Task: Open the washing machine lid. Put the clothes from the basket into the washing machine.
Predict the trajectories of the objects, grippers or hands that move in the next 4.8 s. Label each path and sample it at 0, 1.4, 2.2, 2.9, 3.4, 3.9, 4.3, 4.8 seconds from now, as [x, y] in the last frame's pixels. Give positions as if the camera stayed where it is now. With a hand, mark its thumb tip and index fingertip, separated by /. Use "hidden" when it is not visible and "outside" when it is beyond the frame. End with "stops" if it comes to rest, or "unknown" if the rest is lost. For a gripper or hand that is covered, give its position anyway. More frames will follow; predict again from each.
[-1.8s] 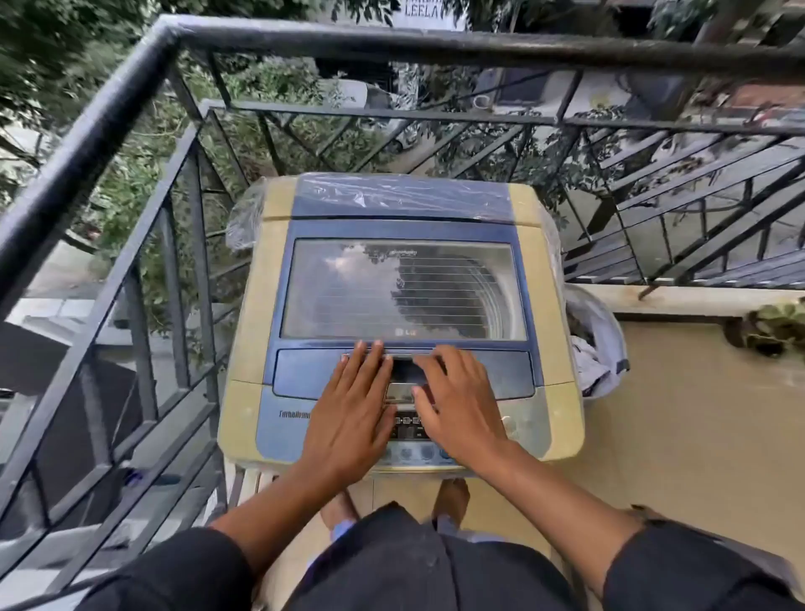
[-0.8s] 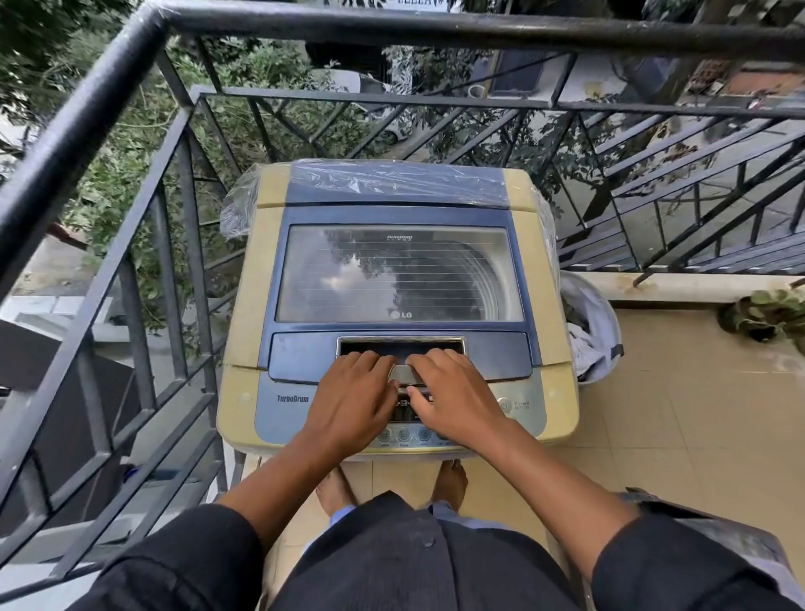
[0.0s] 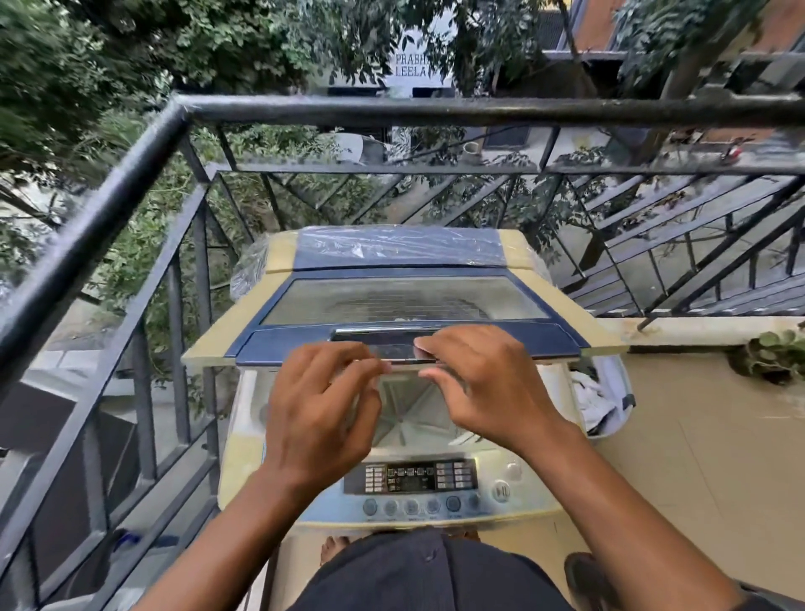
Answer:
washing machine lid with glass window: [405, 309] [402, 202] [404, 197] [392, 210] stops
left hand: [365, 372]/[374, 362] [391, 214]/[387, 124] [393, 210]/[383, 121] [407, 230]/[381, 144] [405, 290]/[401, 206] [469, 320]/[485, 247] [600, 305]/[603, 263] [609, 349]/[593, 339]
right hand: [428, 369]/[423, 346] [421, 192]/[430, 130] [418, 199]/[426, 128] [420, 209]/[430, 132] [435, 258]/[455, 214] [496, 305]/[507, 286] [635, 301]/[629, 296] [613, 361]/[608, 357]

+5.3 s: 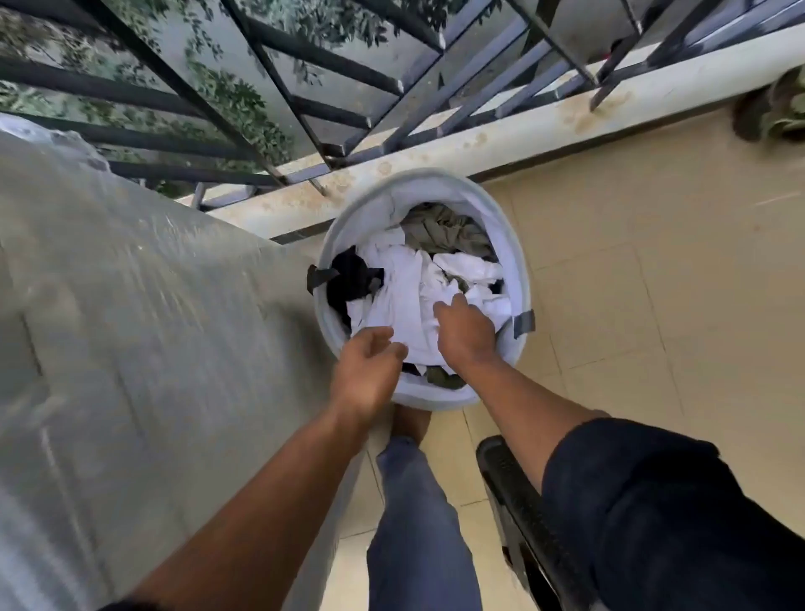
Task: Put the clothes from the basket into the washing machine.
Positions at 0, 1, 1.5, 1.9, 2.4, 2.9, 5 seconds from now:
white garment: [413, 302] [309, 283] [114, 439] [68, 476] [38, 500] [124, 516] [124, 516]
white garment: hidden hidden [391, 437] [391, 437] [391, 437] [391, 437] [387, 315]

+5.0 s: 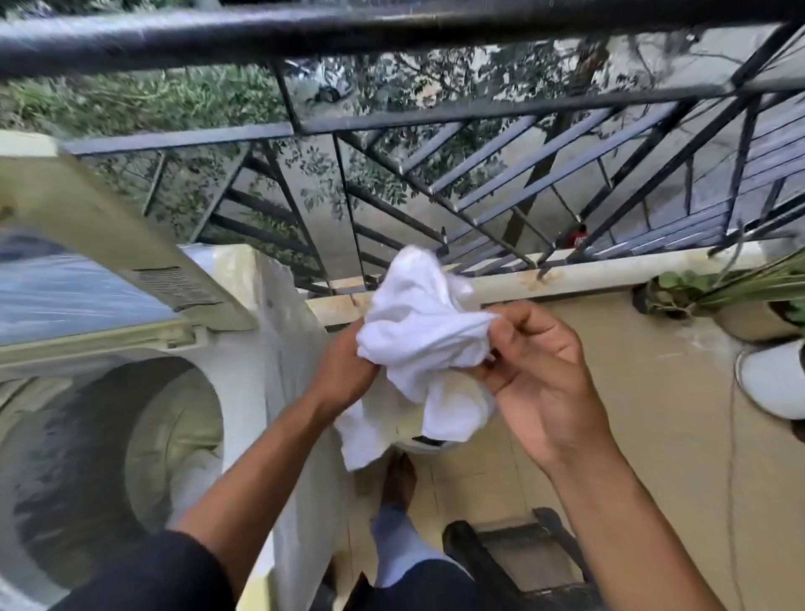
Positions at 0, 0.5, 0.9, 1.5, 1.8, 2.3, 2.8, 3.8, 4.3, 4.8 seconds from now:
white garment: [419, 346] [390, 270] [258, 344] [112, 426] [192, 475] stops
olive-brown garment with black waistband: hidden [424, 405] [424, 405] [424, 405] [424, 405] [424, 405] [424, 405] [430, 369] [406, 377] [270, 314]
left hand: [391, 341]/[393, 326] [222, 301]/[275, 286] unknown
right hand: [489, 326]/[483, 323] [402, 395]/[411, 367] unknown

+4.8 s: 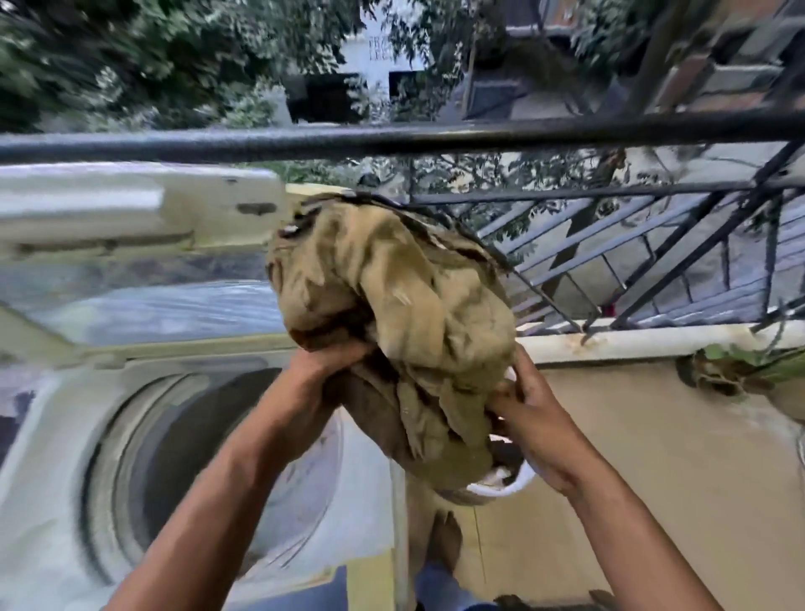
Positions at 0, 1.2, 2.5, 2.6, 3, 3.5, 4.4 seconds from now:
olive-brown garment with black waistband: [402, 328] [265, 480] stops
white garment: hidden hidden [498, 418] [496, 421] [496, 425] [480, 399] [520, 322]
left hand: [386, 362]/[396, 335] [193, 487]/[202, 489] [476, 418]/[481, 417] [474, 423]/[478, 420] [468, 424]/[470, 423] [505, 411]/[474, 384] [540, 250]/[567, 256]
right hand: [473, 394]/[481, 332] [283, 450]/[277, 430] [500, 426]/[508, 417] [493, 422]/[502, 414] [500, 424]/[502, 422] [501, 390]/[492, 383] [497, 414]/[511, 391]

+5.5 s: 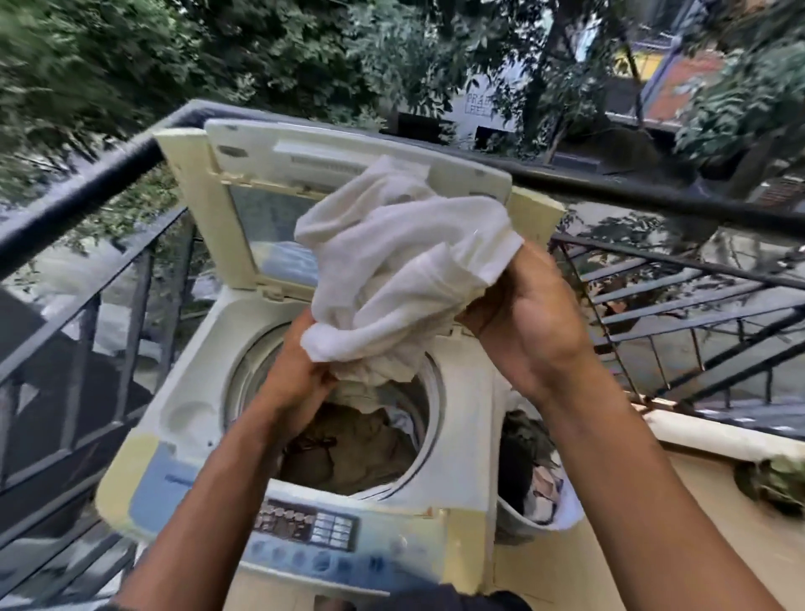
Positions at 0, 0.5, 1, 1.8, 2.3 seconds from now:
white garment: [396, 271] [359, 347] [366, 448] stops
left hand: [338, 341]/[348, 320] [288, 347]/[293, 338] [314, 394]/[321, 377] [561, 397]/[576, 390] [538, 461]/[532, 459]

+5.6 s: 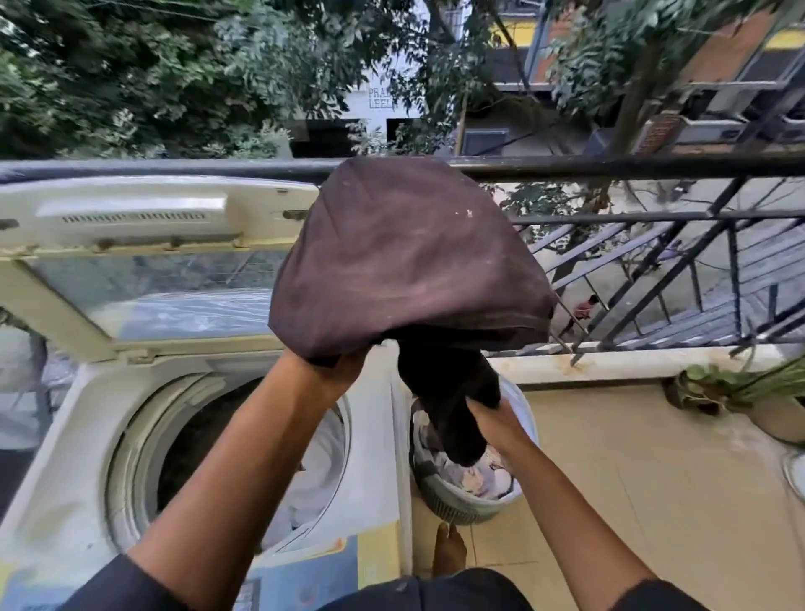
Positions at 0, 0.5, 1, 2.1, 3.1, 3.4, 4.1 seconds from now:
dark brown garment: [413, 271] [284, 361] [212, 412] [313, 442] stops
grey-green garment: [469, 418] [469, 418] [469, 418] [469, 418] [463, 419] [461, 411] [526, 406]
right hand: [464, 396]/[466, 403] [389, 319]/[369, 292] [253, 358]/[216, 341] [489, 443]/[476, 433] [460, 436]/[463, 437] [461, 414]/[467, 421] [603, 348]/[585, 354]

